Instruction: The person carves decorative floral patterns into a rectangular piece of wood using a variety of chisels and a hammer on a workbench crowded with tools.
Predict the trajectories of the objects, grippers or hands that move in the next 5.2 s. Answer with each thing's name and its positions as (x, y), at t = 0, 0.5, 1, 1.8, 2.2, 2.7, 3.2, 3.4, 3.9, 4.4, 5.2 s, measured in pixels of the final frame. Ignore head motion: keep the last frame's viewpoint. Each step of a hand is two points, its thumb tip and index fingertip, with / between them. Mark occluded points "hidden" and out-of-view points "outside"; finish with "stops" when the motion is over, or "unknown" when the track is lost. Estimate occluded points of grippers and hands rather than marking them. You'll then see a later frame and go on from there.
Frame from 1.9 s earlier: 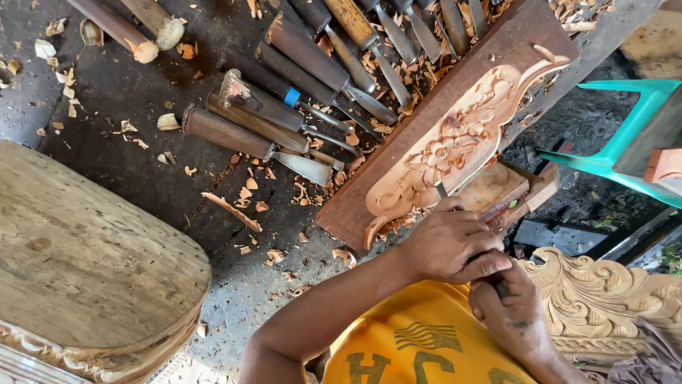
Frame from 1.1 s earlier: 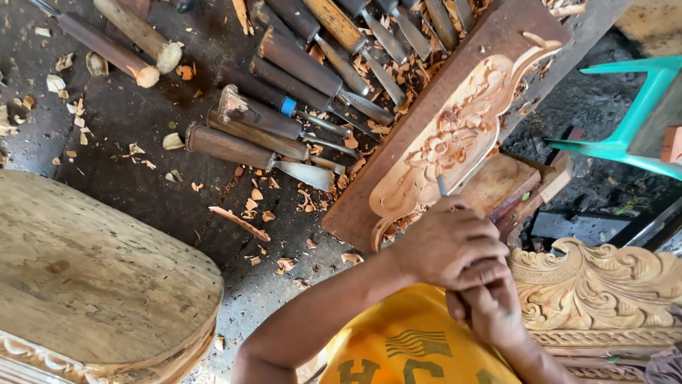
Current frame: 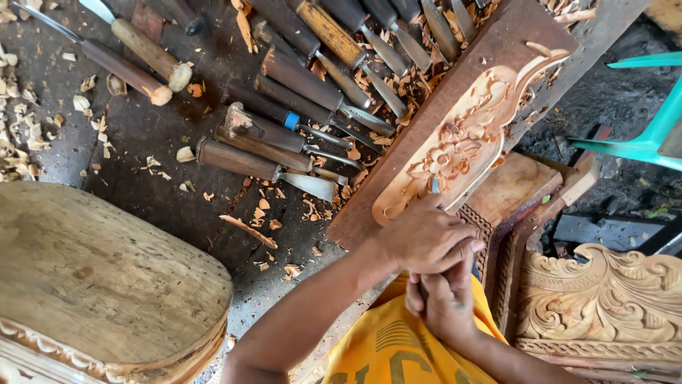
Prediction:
narrow chisel with dark gray-brown handle: (428, 256) (491, 286) (407, 164) (318, 94) (404, 100) (551, 227) (489, 265) (482, 265) (465, 270) (485, 247) (553, 262)
left hand: (477, 252)/(473, 248) (483, 301)/(478, 256) (419, 190)/(401, 188) (341, 95)/(314, 104) (414, 122)/(442, 108) (580, 264)/(592, 207) (526, 254)/(539, 238) (520, 247)/(523, 235) (491, 241)/(500, 246) (528, 257)/(530, 246) (598, 264)/(600, 217)
right hand: (426, 269)/(441, 240) (540, 285)/(488, 268) (546, 186)/(519, 166) (397, 110)/(403, 94) (484, 152)/(474, 143) (571, 250)/(550, 209) (501, 278)/(495, 260) (490, 279)/(483, 259) (464, 284)/(464, 253) (488, 282)/(482, 255) (581, 259)/(563, 238)

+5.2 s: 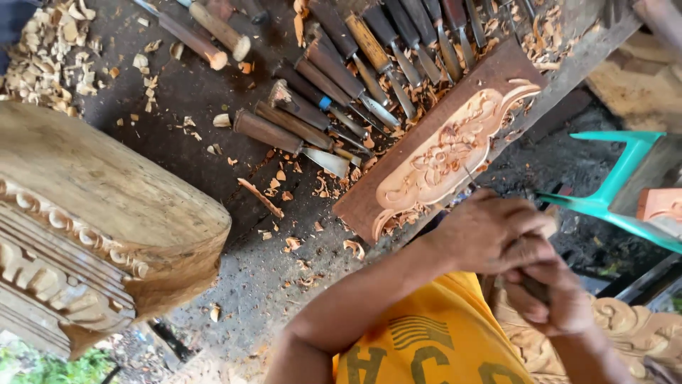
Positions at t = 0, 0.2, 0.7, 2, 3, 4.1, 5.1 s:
narrow chisel with dark gray-brown handle: (511, 261) (538, 246) (577, 192) (498, 132) (522, 153) (538, 200) (478, 243)
metal hammer with wooden handle: (659, 21) (659, 21) outside outside outside outside outside
left hand: (545, 256)/(550, 228) (543, 270)/(542, 230) (589, 211)/(576, 172) (523, 128)/(512, 124) (563, 162)/(520, 141) (573, 232)/(560, 191) (513, 243)/(501, 247)
right hand: (533, 262)/(521, 246) (608, 222)/(550, 222) (641, 58)/(643, 39) outside outside (620, 187)/(596, 162) (493, 264)/(506, 219)

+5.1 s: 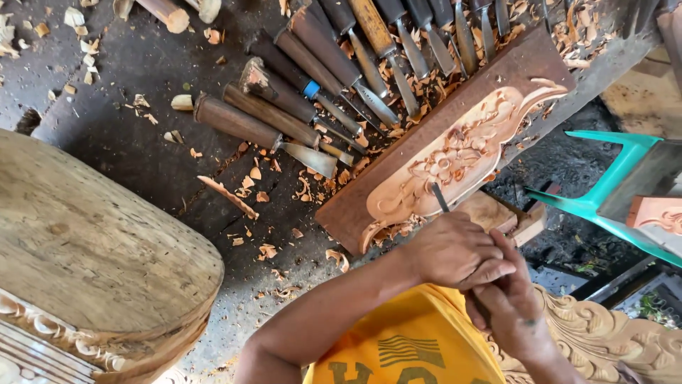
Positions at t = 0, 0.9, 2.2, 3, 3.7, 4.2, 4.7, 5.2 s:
narrow chisel with dark gray-brown handle: (467, 261) (595, 201) outside hidden hidden hidden hidden hidden
left hand: (507, 272)/(492, 267) (573, 224)/(579, 192) (424, 117)/(397, 102) outside outside (671, 254)/(643, 123) (677, 265)/(622, 161) outside/(598, 110)
right hand: (482, 284)/(497, 233) outside/(634, 187) outside (458, 157)/(448, 150) (456, 158)/(450, 146) (456, 134)/(452, 119) (447, 138)/(442, 123) (441, 135)/(435, 118)

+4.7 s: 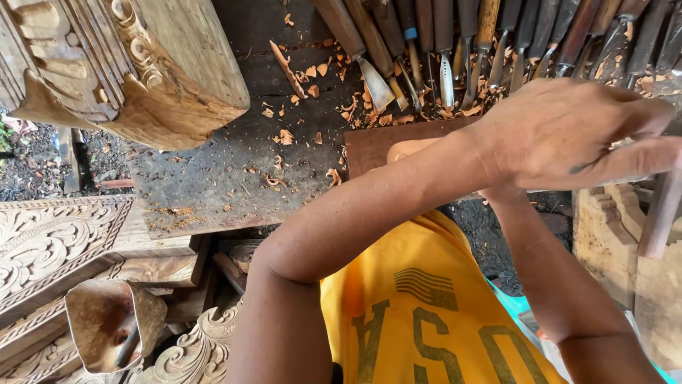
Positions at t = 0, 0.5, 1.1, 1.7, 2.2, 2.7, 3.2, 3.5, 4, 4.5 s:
narrow chisel with dark gray-brown handle: hidden hidden hidden hidden hidden hidden hidden hidden (439, 134) (394, 166)
left hand: (679, 153)/(639, 139) (671, 171)/(618, 135) (650, 118)/(600, 104) (632, 134)/(589, 98) (609, 115)/(625, 56) outside/(603, 208) outside/(628, 234) (627, 205)/(629, 123) (324, 159)/(338, 152) (312, 184)/(331, 181)
right hand: (468, 155)/(473, 141) (466, 149)/(472, 132) (464, 154)/(471, 135) (471, 139)/(471, 130) (473, 143)/(471, 131) (473, 163)/(476, 147) (471, 164)/(474, 148) (477, 165)/(472, 149) (438, 121)/(416, 125) (390, 178)/(388, 181)

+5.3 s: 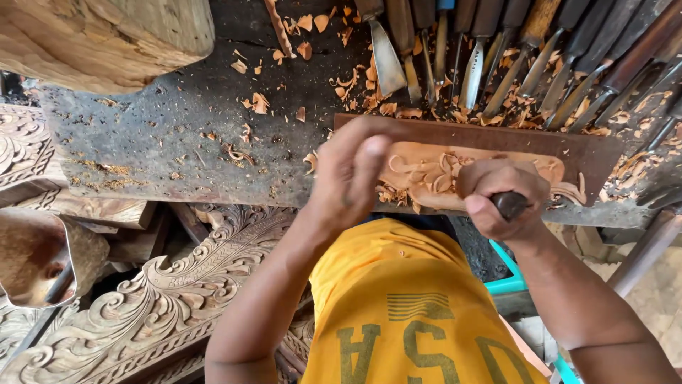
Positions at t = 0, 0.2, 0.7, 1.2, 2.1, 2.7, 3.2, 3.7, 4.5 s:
narrow chisel with dark gray-brown handle: (505, 203) (487, 189) (447, 158) (411, 130) (549, 75) (645, 27) stops
left hand: (379, 141)/(401, 133) (614, 192)/(610, 148) (505, 45)/(494, 29) (338, 108)/(370, 93) (302, 135)/(337, 133) (439, 65)/(421, 67) (445, 52)/(437, 65) (451, 80)/(444, 70) (398, 89)/(387, 81)
right hand: (473, 201)/(481, 195) (455, 202)/(460, 189) (437, 117)/(429, 117) (397, 153)/(397, 144) (541, 62)/(540, 32) (679, 96)/outside (642, 224)/(635, 224) (671, 232)/outside outside

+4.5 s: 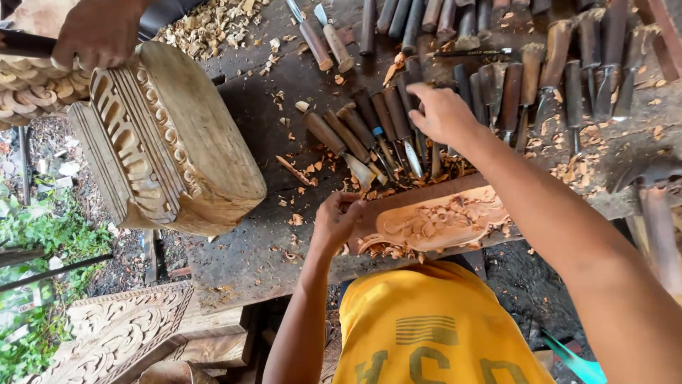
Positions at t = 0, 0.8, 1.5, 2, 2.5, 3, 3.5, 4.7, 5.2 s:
brown-handled gouge with shiny blade: (403, 130) (403, 130) (403, 130) (403, 130) (379, 113) (473, 147) (455, 159) (461, 151) (462, 147)
left hand: (360, 202)/(356, 199) (371, 220)/(367, 216) (555, 307)/(553, 302) (419, 249)/(418, 240) (530, 335)/(530, 332) (475, 268)/(469, 278) (457, 131)/(436, 101) unknown
right hand: (413, 115)/(411, 90) (555, 92)/(562, 76) (450, 88)/(441, 77) (367, 123)/(372, 96) (364, 91)/(361, 86) (479, 113)/(463, 114) (460, 136)/(455, 139) (459, 135)/(459, 114) (461, 132)/(462, 113)

